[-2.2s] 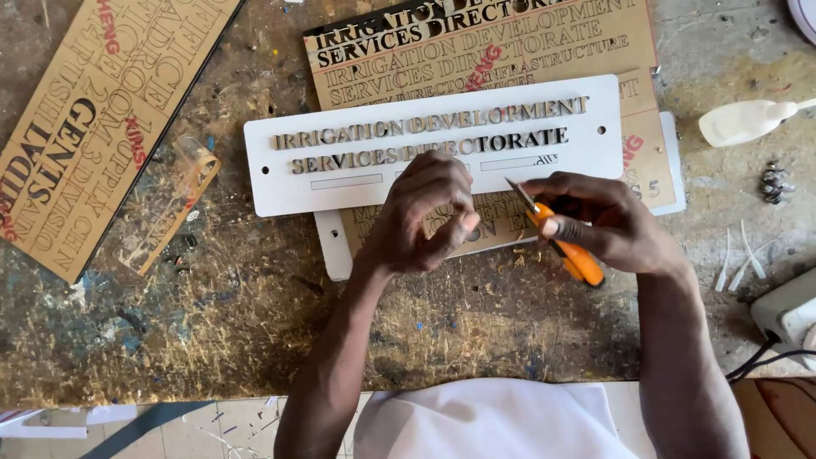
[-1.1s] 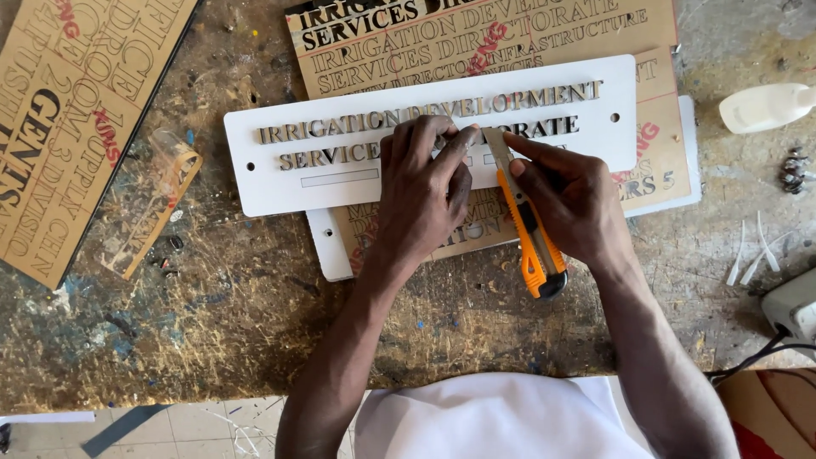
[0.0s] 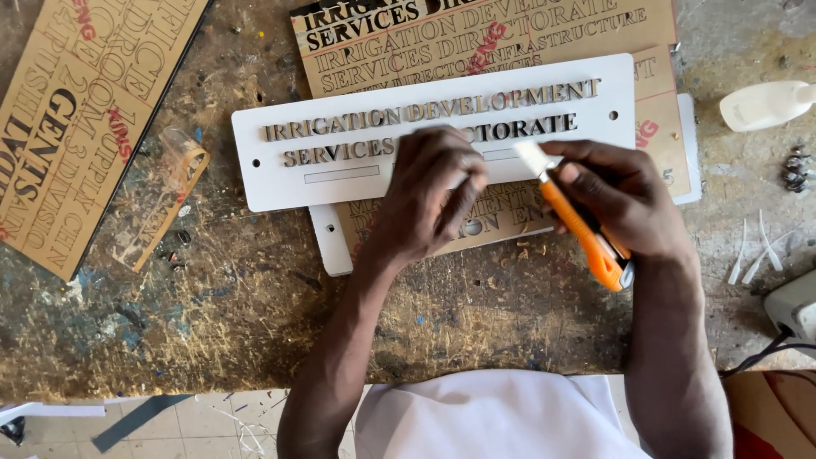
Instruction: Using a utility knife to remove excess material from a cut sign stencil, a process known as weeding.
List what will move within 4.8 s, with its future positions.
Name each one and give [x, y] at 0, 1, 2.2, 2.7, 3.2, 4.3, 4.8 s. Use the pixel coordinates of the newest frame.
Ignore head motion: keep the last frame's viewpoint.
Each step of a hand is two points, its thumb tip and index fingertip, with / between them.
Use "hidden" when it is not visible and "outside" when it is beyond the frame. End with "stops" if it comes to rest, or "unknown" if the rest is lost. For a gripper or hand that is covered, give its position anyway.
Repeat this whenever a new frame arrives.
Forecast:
orange utility knife: [580, 219] [532, 217] [527, 214] [531, 210] [544, 210] [553, 205] [552, 200]
left hand: [482, 179]/[477, 179] [451, 176]/[462, 137] [453, 166]/[462, 129] [465, 142]/[463, 135] [446, 132]/[464, 115] [452, 127]/[474, 111] [471, 129]/[465, 129]
right hand: [568, 181]/[539, 154] [510, 173]/[496, 141] [505, 167]/[494, 138] [513, 166]/[499, 136] [529, 164]/[508, 136] [544, 156]/[524, 123] [549, 150]/[529, 117]

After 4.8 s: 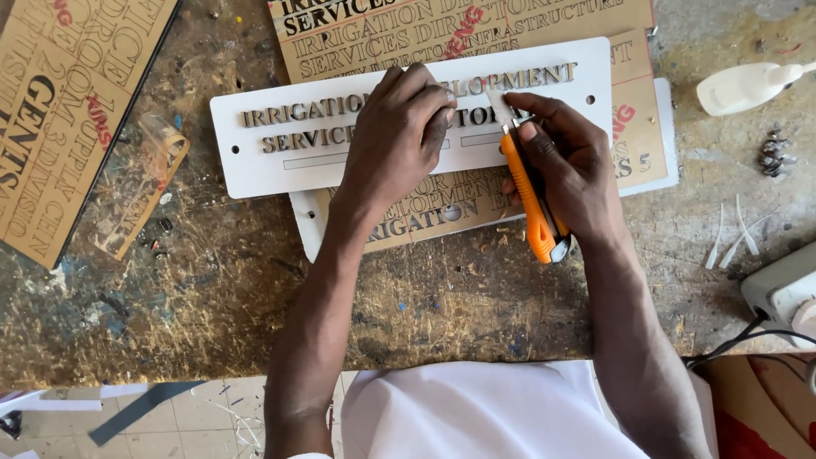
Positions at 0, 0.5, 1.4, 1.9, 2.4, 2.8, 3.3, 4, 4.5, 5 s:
orange utility knife: [529, 181] [539, 181] [587, 134] [631, 119] [625, 102] [639, 97] [553, 138] [480, 172] [484, 196] [494, 196]
left hand: [451, 112]/[445, 112] [453, 132]/[451, 138] [449, 165]/[460, 152] [429, 107]/[441, 91] [428, 117]/[431, 64] [403, 111]/[406, 81] [402, 122]/[410, 102] [413, 140]/[417, 121] [411, 148]/[425, 138] [410, 142]/[422, 134]
right hand: [524, 130]/[506, 99] [533, 125]/[516, 95] [599, 115]/[652, 21] [656, 93]/[671, 35] [649, 86]/[627, 52] [639, 106]/[663, 43] [552, 167]/[544, 104] [473, 193]/[458, 149] [485, 184]/[465, 143] [488, 196]/[475, 138]

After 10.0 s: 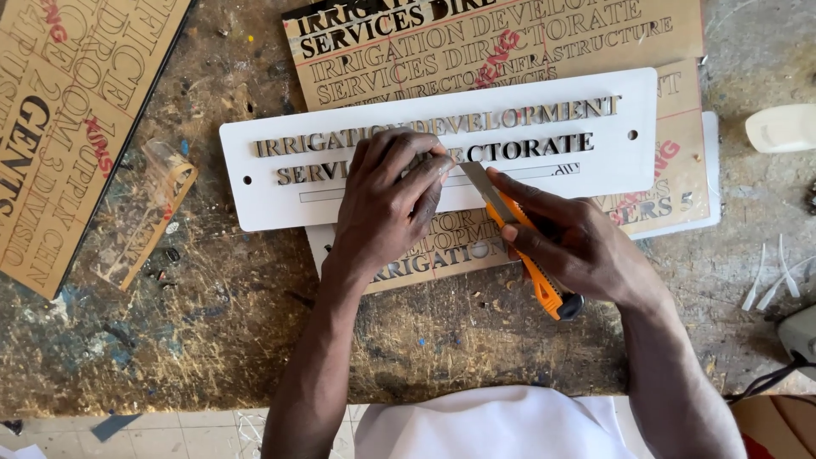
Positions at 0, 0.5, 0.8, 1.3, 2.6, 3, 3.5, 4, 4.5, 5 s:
right hand: [510, 233]/[492, 172] [529, 223]/[513, 158] [515, 233]/[501, 167] [508, 235]/[497, 174] [506, 228]/[495, 171] [506, 227]/[495, 168] [504, 228]/[491, 172] [504, 228]/[492, 166] [503, 229]/[492, 173] [503, 228]/[488, 174]

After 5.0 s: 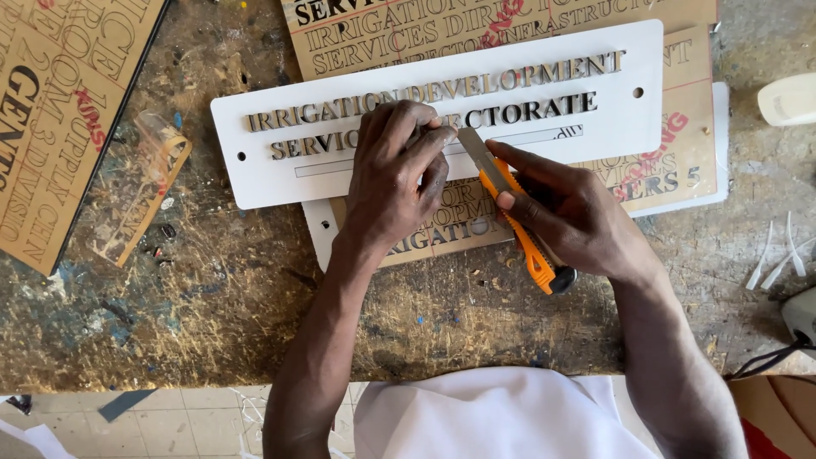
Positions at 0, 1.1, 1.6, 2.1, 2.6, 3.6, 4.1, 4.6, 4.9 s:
orange utility knife: [514, 210] [515, 211] [514, 211] [513, 212] [510, 204] [524, 194] [545, 179] [534, 189] [519, 189]
left hand: [434, 151]/[447, 126] [434, 152]/[445, 127] [433, 150]/[445, 127] [441, 154]/[447, 127] [431, 149]/[445, 114] [459, 126]/[456, 115] [460, 149]/[462, 155] [449, 184]/[437, 188] [439, 169]/[439, 164]
right hand: [501, 200]/[487, 147] [503, 200]/[492, 149] [503, 200]/[490, 148] [499, 202]/[484, 150] [503, 201]/[491, 137] [521, 186]/[515, 126] [544, 175]/[542, 114] [523, 203]/[520, 134] [526, 210]/[505, 142]

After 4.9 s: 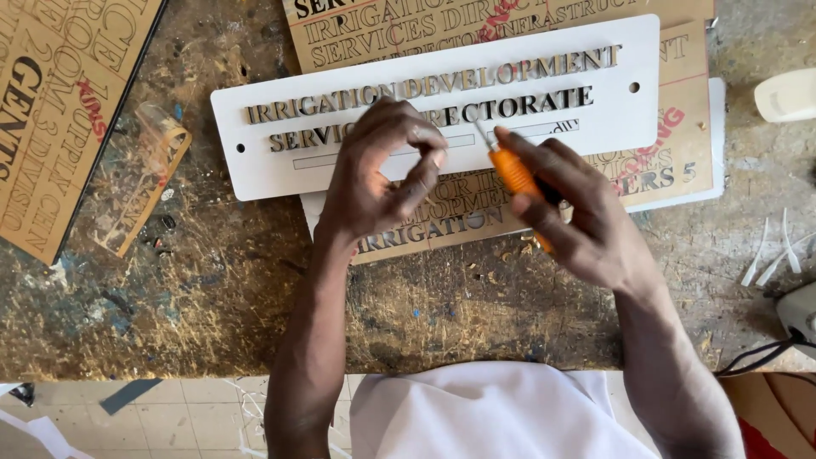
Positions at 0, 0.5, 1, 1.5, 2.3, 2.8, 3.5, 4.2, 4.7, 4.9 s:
orange utility knife: [516, 182] [474, 192] [476, 192] [477, 191] [477, 191] [478, 189] [484, 192] stops
left hand: [437, 162]/[437, 158] [433, 142]/[436, 126] [431, 133]/[442, 108] [427, 136]/[444, 105] [431, 144]/[444, 110] [430, 145]/[443, 109] [424, 135]/[442, 112] [433, 143]/[444, 108] [426, 137]/[445, 99] [423, 140]/[436, 117]
right hand: [523, 203]/[503, 136] [460, 221]/[465, 154] [463, 218]/[462, 154] [466, 217]/[463, 154] [469, 216]/[466, 152] [468, 216]/[471, 149] [472, 218]/[469, 155] [471, 213]/[475, 149] [477, 218]/[479, 154] [475, 221]/[474, 157]

